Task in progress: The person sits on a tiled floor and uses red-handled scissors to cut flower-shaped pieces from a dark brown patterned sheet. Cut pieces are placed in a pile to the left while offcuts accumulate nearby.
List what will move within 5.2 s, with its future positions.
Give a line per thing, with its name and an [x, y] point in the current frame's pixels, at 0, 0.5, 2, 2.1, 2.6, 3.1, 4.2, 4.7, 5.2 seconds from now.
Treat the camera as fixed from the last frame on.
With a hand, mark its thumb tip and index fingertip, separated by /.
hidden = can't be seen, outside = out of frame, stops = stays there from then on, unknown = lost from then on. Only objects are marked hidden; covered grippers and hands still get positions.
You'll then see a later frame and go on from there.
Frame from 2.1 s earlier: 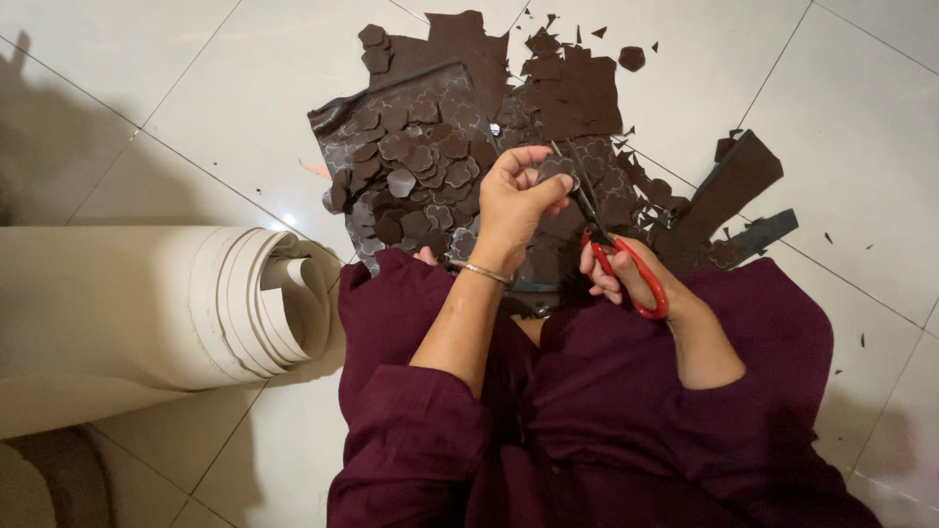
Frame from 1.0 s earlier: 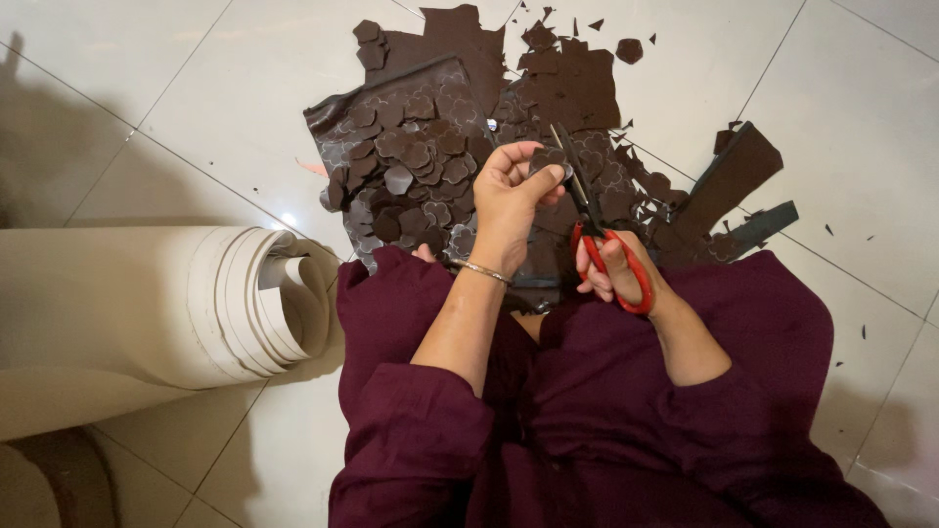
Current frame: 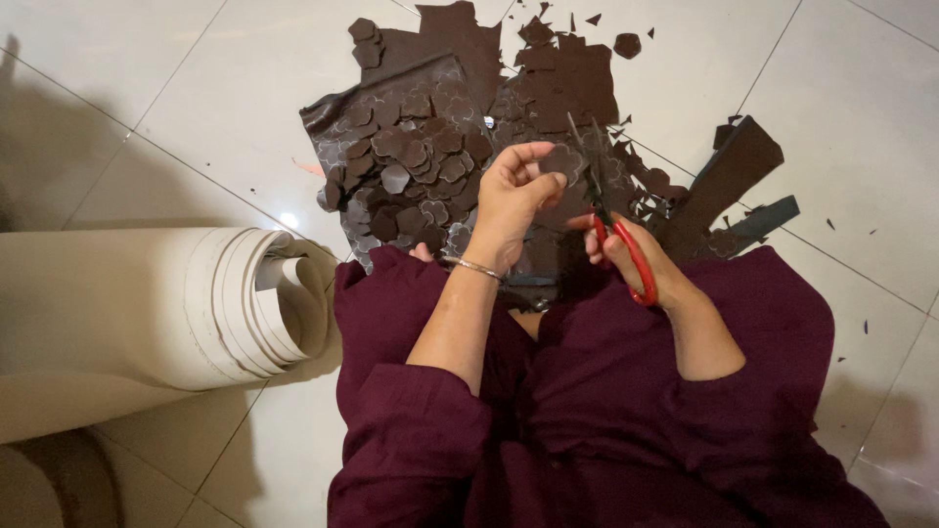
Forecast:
red-handled scissors: [600, 214] [595, 220] [594, 222] [593, 221] [594, 222] [602, 223] [604, 222] [606, 223] [635, 194]
small brown flower-shaped piece: [560, 164] [566, 171] [565, 175] [566, 178] [565, 179] [558, 173] [557, 179] [566, 183] [537, 171]
left hand: [562, 175]/[552, 147] [571, 182]/[564, 161] [574, 183]/[568, 166] [577, 186]/[568, 169] [575, 186]/[570, 169] [569, 185]/[558, 164] [554, 172]/[557, 172] [563, 180]/[563, 181] [531, 162]/[539, 164]
right hand: [612, 236]/[574, 226] [611, 239]/[562, 236] [628, 244]/[554, 246] [632, 245]/[555, 244] [636, 250]/[568, 257] [641, 246]/[596, 266] [628, 239]/[579, 252] [634, 239]/[594, 263] [662, 197]/[612, 240]

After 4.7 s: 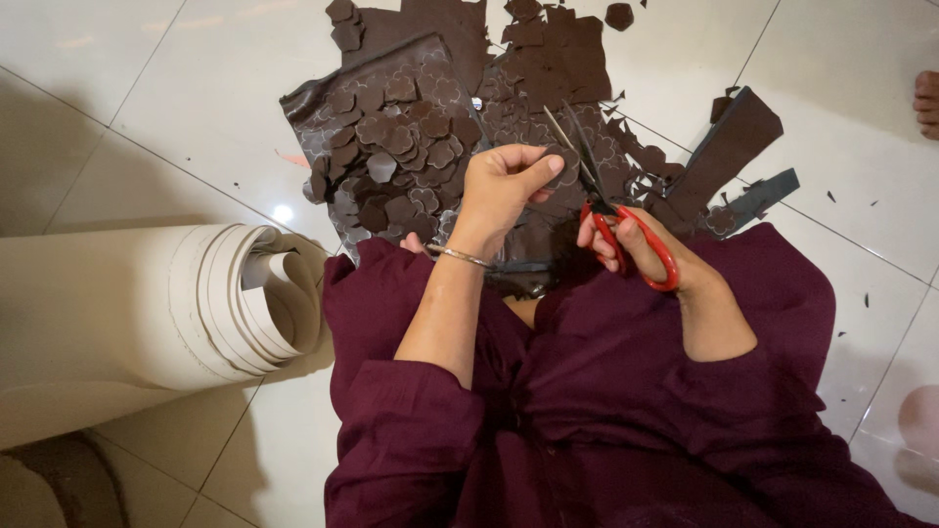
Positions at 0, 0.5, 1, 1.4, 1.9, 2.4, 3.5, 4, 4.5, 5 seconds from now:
red-handled scissors: [602, 204] [631, 172] [660, 159] [654, 158] [668, 157] [705, 146] [610, 154] [606, 159] [619, 150] [816, 78]
small brown flower-shaped piece: [559, 164] [529, 153] hidden hidden hidden hidden hidden hidden hidden hidden
brown flower-patterned sheet: [581, 155] [581, 155] [581, 155] [581, 155] [581, 155] [581, 155] [581, 155] [588, 170] [573, 145] [732, 104]
plain brown rectangular offcut: hidden [542, 210] [542, 210] [540, 186] [536, 138] [527, 132] stops
left hand: [556, 161]/[556, 162] [522, 144]/[531, 144] [448, 126]/[429, 104] [525, 198]/[517, 168] [546, 164]/[519, 122] [542, 251]/[559, 229] [536, 224]/[539, 208] [532, 217]/[528, 206] [515, 218]/[505, 208] [523, 211]/[517, 201]
right hand: [630, 220]/[590, 245] [658, 174]/[608, 221] [706, 154]/[625, 195] [699, 151]/[620, 194] [713, 150]/[634, 188] [681, 137]/[663, 165] [584, 170]/[610, 167] [576, 173]/[604, 167] [598, 154]/[624, 142] [792, 109]/[827, 100]

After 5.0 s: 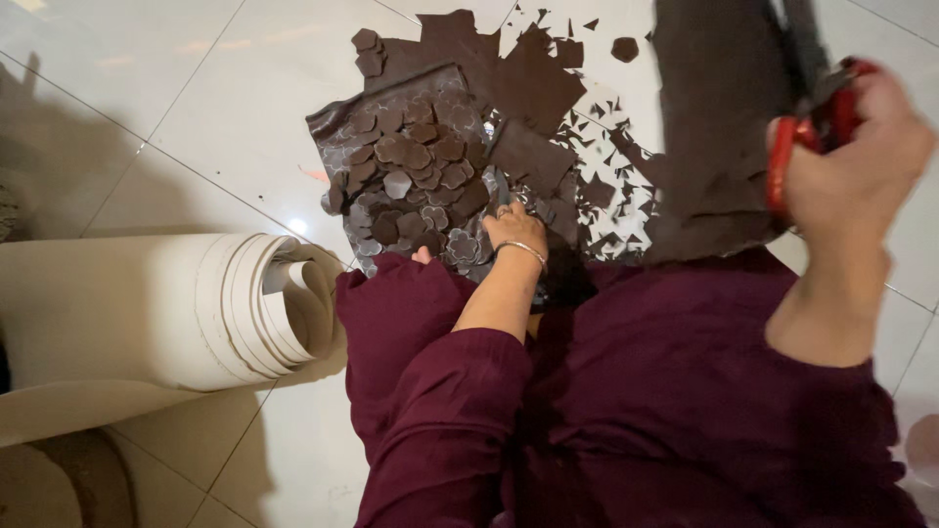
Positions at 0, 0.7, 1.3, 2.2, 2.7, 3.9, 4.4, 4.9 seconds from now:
red-handled scissors: [814, 110] [658, 166] [648, 186] [760, 131] [756, 140] [647, 209] [624, 252] [612, 255]
brown flower-patterned sheet: [719, 132] [585, 154] [582, 161] [604, 158] [492, 199] [463, 111] [446, 94] [481, 95]
left hand: [531, 231]/[526, 221] [557, 201]/[538, 177] [546, 213]/[536, 203] [532, 141]/[471, 76] [483, 135]/[491, 131] [524, 145]/[510, 112] [512, 148]/[500, 112] [536, 168]/[522, 126]
right hand: [791, 139]/[825, 131] [649, 170]/[672, 154] [636, 190]/[663, 185] [735, 127]/[744, 131] [711, 164]/[698, 155] [622, 237]/[609, 224] [614, 281]/[596, 265] [614, 285]/[592, 278]

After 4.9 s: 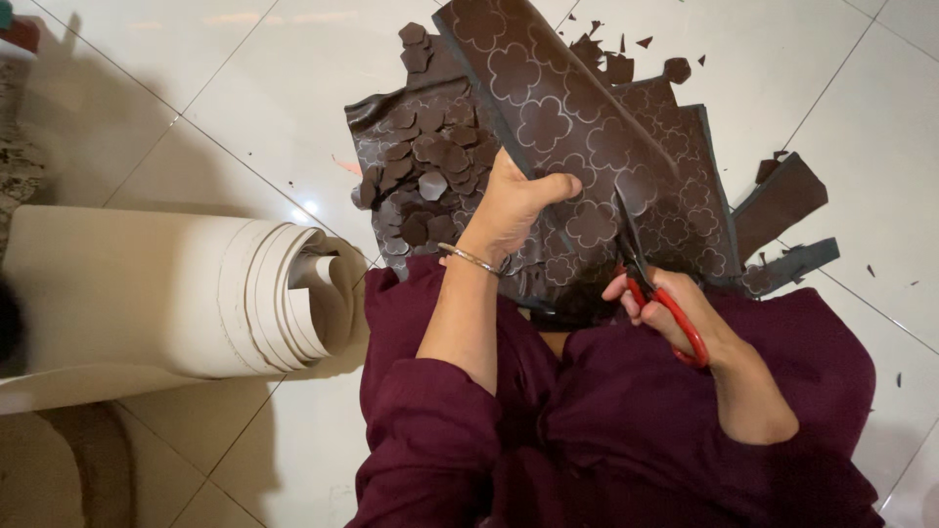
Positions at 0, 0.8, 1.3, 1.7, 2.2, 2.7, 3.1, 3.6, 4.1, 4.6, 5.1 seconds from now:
red-handled scissors: [640, 279] [641, 276] [638, 276] [643, 272] [646, 276] [649, 278] [653, 277] [654, 272] [662, 276] [649, 281] [648, 283]
brown flower-patterned sheet: [565, 117] [564, 124] [570, 120] [570, 121] [579, 131] [583, 131] [586, 137] [584, 139] [596, 140] [589, 146] [599, 153]
left hand: [574, 183]/[565, 139] [579, 191]/[574, 151] [586, 197]/[584, 154] [586, 196]/[585, 154] [593, 203]/[596, 163] [594, 204]/[594, 158] [600, 209]/[600, 163] [601, 208]/[598, 156] [604, 211]/[600, 159] [599, 224]/[600, 169] [607, 232]/[608, 176]
right hand: [640, 310]/[614, 299] [664, 308]/[645, 319] [663, 306]/[628, 314] [657, 299]/[643, 313] [667, 302]/[637, 313] [679, 300]/[642, 320] [679, 295]/[636, 314] [676, 299]/[641, 310] [684, 297]/[652, 311] [671, 298]/[636, 318] [672, 297]/[626, 313]

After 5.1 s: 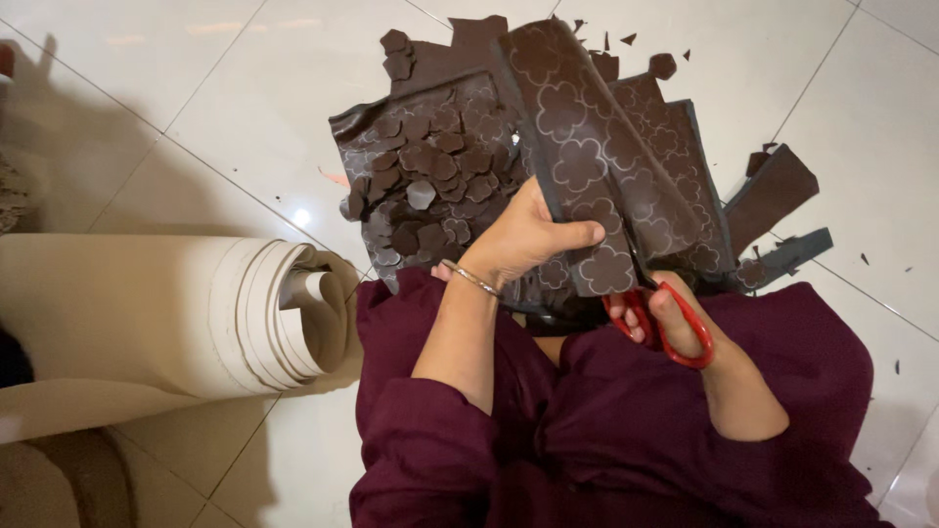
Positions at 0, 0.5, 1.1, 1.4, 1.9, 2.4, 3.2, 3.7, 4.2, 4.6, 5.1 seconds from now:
red-handled scissors: [643, 282] [636, 273] [652, 262] [703, 274] [691, 285] [672, 275] [718, 203] [704, 208] [647, 232] [620, 264] [628, 262]
brown flower-patterned sheet: [587, 154] [597, 156] [566, 126] [573, 136] [632, 156] [591, 174] [593, 157] [591, 185] [583, 188] [541, 165] [563, 171]
left hand: [598, 233]/[597, 176] [594, 229]/[599, 156] [577, 182]/[551, 133] [568, 180]/[580, 156] [592, 208]/[574, 92] [574, 234]/[605, 157] [573, 175]/[584, 154] [589, 204]/[596, 178] [571, 179]/[580, 186] [538, 149]/[551, 149] [574, 179]/[576, 170]
right hand: [667, 296]/[622, 312] [663, 290]/[630, 312] [688, 273]/[628, 306] [762, 287]/[668, 321] [767, 306]/[672, 328] [708, 296]/[664, 321] [720, 200]/[671, 236] [652, 230]/[646, 216] [618, 253]/[614, 243] [625, 271]/[605, 294] [652, 265]/[606, 297]

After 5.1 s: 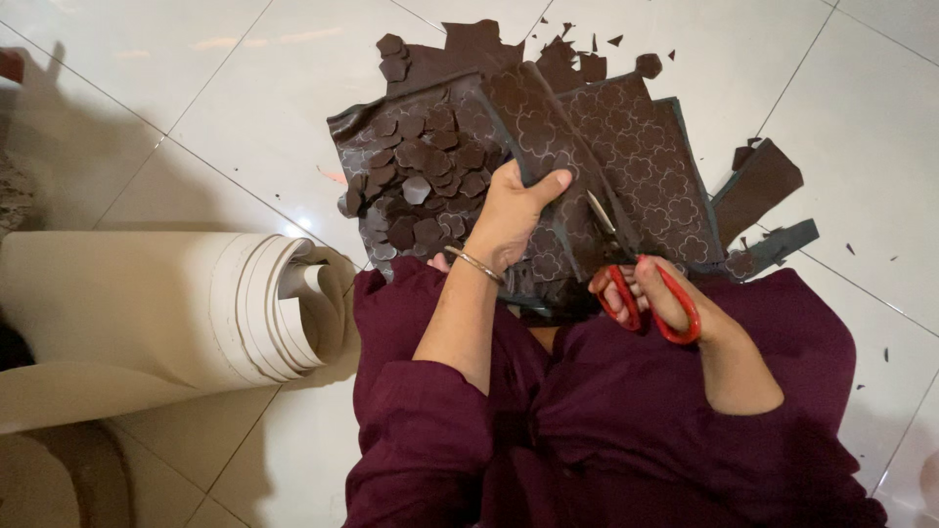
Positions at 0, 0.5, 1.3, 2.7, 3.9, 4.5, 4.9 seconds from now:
red-handled scissors: [621, 257] [622, 257] [623, 262] [635, 264] [648, 274] [651, 273] [657, 270]
brown flower-patterned sheet: [555, 169] [561, 160] [562, 152] [582, 157] [587, 158] [589, 165] [595, 175]
left hand: [566, 176]/[568, 167] [575, 188]/[573, 168] [578, 199]/[575, 175] [599, 222]/[599, 183] [604, 220]/[606, 181] [609, 228]/[612, 189] [603, 236]/[609, 199]
right hand: [643, 258]/[600, 293] [653, 267]/[606, 295] [661, 277]/[605, 305] [636, 277]/[628, 299] [648, 285]/[605, 290] [656, 286]/[608, 251] [679, 301]/[662, 275]

